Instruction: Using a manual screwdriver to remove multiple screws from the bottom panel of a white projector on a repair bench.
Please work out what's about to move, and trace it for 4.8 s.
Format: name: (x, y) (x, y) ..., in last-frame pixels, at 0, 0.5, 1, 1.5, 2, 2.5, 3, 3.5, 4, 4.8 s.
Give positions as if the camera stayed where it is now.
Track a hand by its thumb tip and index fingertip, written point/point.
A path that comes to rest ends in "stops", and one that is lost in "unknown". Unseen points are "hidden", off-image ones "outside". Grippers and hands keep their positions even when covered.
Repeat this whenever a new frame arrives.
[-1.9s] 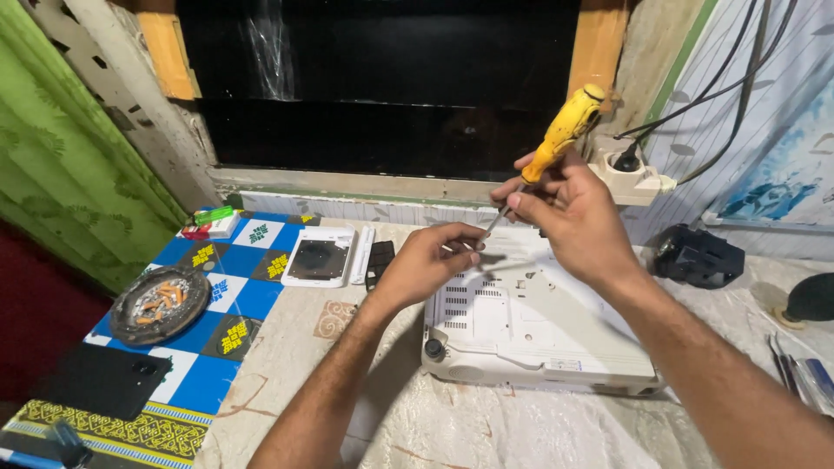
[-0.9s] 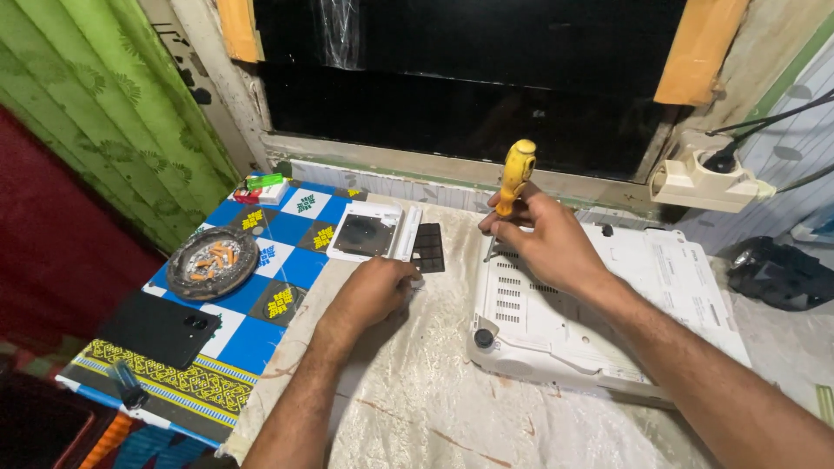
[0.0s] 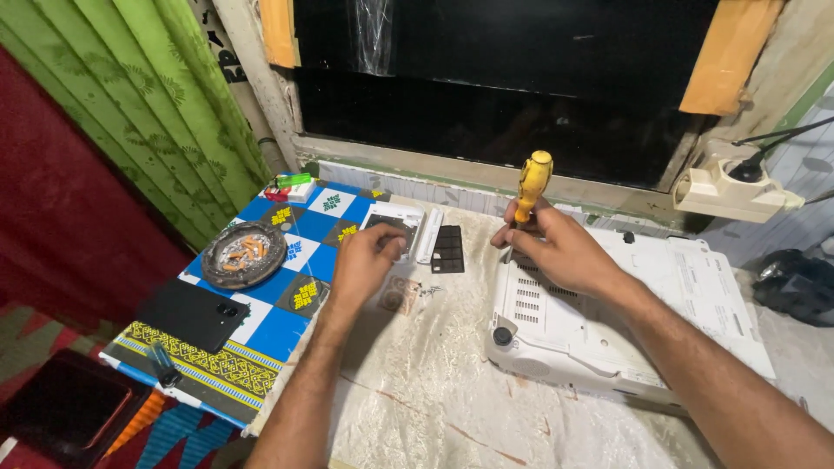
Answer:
left hand: (406, 247)/(411, 241) (463, 271)/(460, 273) (492, 248)/(486, 231) (558, 182)/(559, 135) (523, 217)/(505, 175) (527, 221)/(513, 184) (527, 249)/(536, 226) (523, 250)/(530, 236) (516, 243)/(530, 241) (524, 249)/(523, 243)
right hand: (509, 238)/(505, 227) (502, 217)/(508, 230) (504, 216)/(506, 235) (518, 233)/(500, 231) (506, 224)/(504, 240) (511, 216)/(504, 217) (518, 218)/(517, 209) (516, 220)/(513, 205) (521, 213)/(520, 208) (514, 224)/(515, 212)

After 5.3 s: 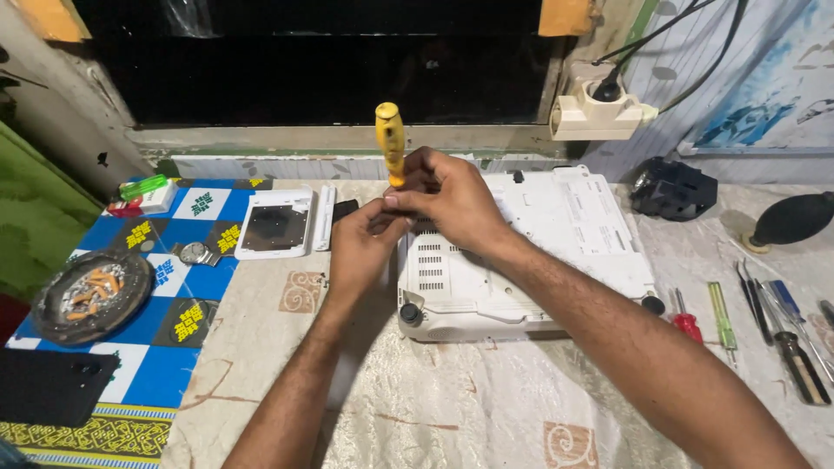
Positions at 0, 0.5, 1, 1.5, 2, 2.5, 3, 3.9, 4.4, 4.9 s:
yellow-handled screwdriver: (394, 163) (393, 154) (406, 120) (436, 100) (507, 94) (492, 98) (423, 94) (425, 47) (409, 68) (400, 84)
left hand: (411, 218)/(412, 202) (406, 219)/(402, 205) (387, 226)/(403, 203) (392, 212)/(400, 194) (344, 259)/(354, 248) (371, 223)/(384, 211) (401, 173)/(411, 162) (422, 155)/(423, 157) (409, 169)/(412, 169) (409, 173)/(409, 175)
right hand: (386, 202)/(391, 172) (382, 202)/(385, 168) (407, 170)/(394, 120) (424, 146)/(418, 98) (496, 148)/(515, 82) (460, 135)/(469, 103) (416, 128)/(408, 103) (407, 63)/outside (392, 81)/(395, 7) (383, 60)/(383, 47)

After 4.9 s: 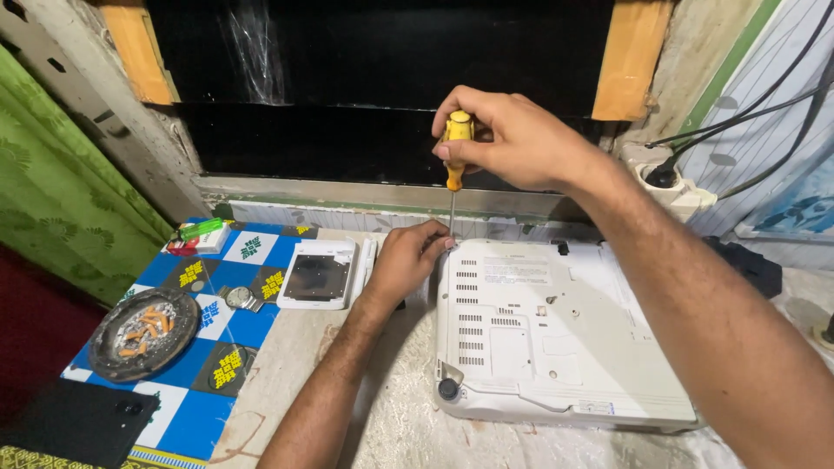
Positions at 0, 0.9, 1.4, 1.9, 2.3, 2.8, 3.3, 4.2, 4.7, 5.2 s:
yellow-handled screwdriver: (455, 169) (454, 177) (454, 176) (445, 177) (442, 176) (437, 178) (438, 176) (492, 141) (463, 156) (469, 182)
silver wristwatch: (240, 297) (240, 297) (240, 297) (240, 297) (240, 297) (240, 297) (240, 297) (256, 286) stops
left hand: (452, 240)/(450, 241) (450, 241)/(447, 240) (451, 244)/(447, 242) (451, 244)/(447, 243) (452, 244)/(447, 242) (451, 244)/(446, 243) (448, 248)/(445, 239) (273, 278)/(253, 291) unknown
right hand: (441, 148)/(441, 135) (448, 157)/(441, 165) (419, 147)/(457, 147) (420, 141)/(444, 144) (427, 148)/(435, 143) (400, 147)/(432, 145) (417, 140)/(434, 145) (463, 142)/(472, 115) (440, 147)/(430, 116) (447, 149)/(434, 120)

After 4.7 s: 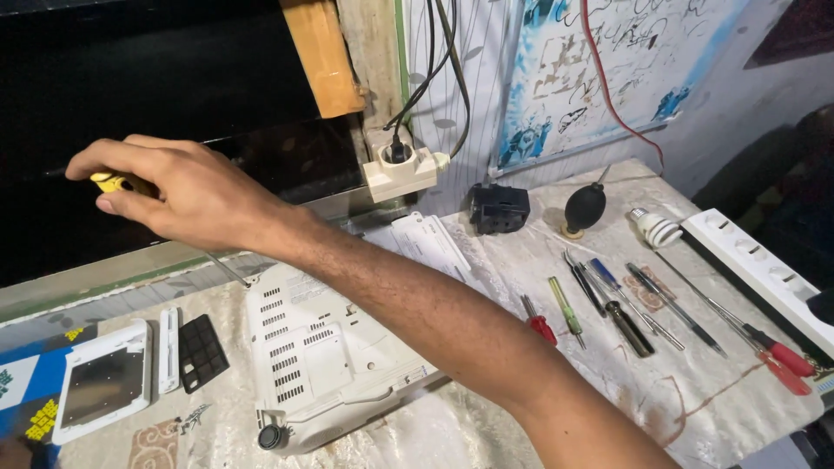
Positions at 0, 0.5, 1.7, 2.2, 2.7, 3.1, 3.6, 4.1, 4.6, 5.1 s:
yellow-handled screwdriver: (146, 202) (156, 228) (145, 228) (136, 234) (130, 231) (147, 220) (169, 211) (184, 197) (171, 184) (215, 172)
silver wristwatch: (12, 434) (21, 435) (2, 436) outside stops
right hand: (105, 203)/(68, 174) (102, 204)/(65, 178) (97, 201)/(57, 183) (89, 202)/(49, 176) (90, 192)/(39, 174) (124, 245)/(119, 176) (179, 248)/(176, 213) (189, 247)/(185, 240) (178, 236)/(159, 221) (233, 227)/(223, 170)

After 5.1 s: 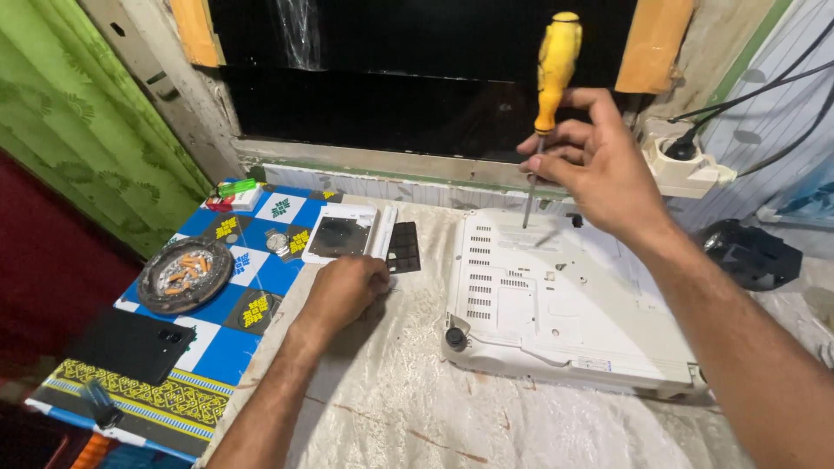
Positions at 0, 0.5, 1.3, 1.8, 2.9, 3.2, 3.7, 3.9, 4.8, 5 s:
yellow-handled screwdriver: (546, 109) (730, 173) (736, 283) (732, 319) (675, 145) (625, 144) (547, 150) (526, 145) (505, 158) (505, 158)
white projector: (573, 297) (573, 297) (583, 302) (563, 336) (560, 327) stops
left hand: (383, 284)/(384, 285) (411, 267)/(411, 257) (483, 261)/(465, 244) (456, 294)/(445, 267) (481, 239)/(497, 236) (489, 230)/(508, 231) (481, 232)/(500, 234) (496, 228)/(502, 236) (500, 227)/(486, 239) (500, 228)/(486, 238)
right hand: (534, 161)/(550, 110) (707, 202)/(707, 198) (715, 303)/(704, 300) (720, 343)/(699, 334) (650, 161)/(702, 90) (605, 159)/(642, 93) (529, 162)/(553, 107) (505, 160)/(528, 131) (487, 132)/(496, 126) (490, 133)/(496, 141)

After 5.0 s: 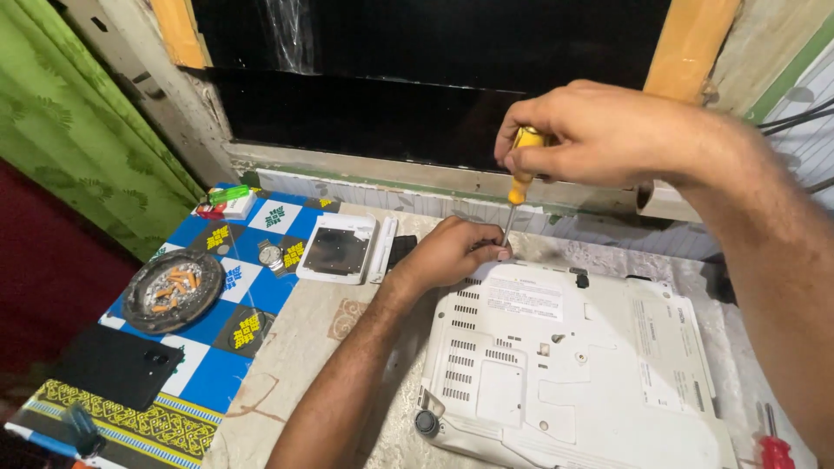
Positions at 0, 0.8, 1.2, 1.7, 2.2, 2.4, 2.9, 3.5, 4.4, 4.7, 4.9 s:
yellow-handled screwdriver: (519, 188) (510, 188) (519, 181) (519, 181) (524, 170) (525, 168) (534, 164) (558, 148) (615, 171) stops
left hand: (510, 253)/(494, 263) (509, 255)/(500, 256) (514, 245)/(522, 249) (508, 251)/(522, 244) (522, 238)/(514, 235) (525, 244)/(507, 238) (510, 251)/(511, 244) (505, 250)/(513, 235) (385, 314)/(391, 309) (471, 278)/(475, 274) (530, 280)/(538, 274)
right hand: (503, 160)/(509, 167) (491, 153)/(502, 149) (510, 146)/(517, 141) (526, 159)/(496, 118) (506, 161)/(516, 118) (508, 164)/(520, 131) (509, 212)/(510, 187) (534, 194)/(534, 144) (596, 209)/(591, 180) stops

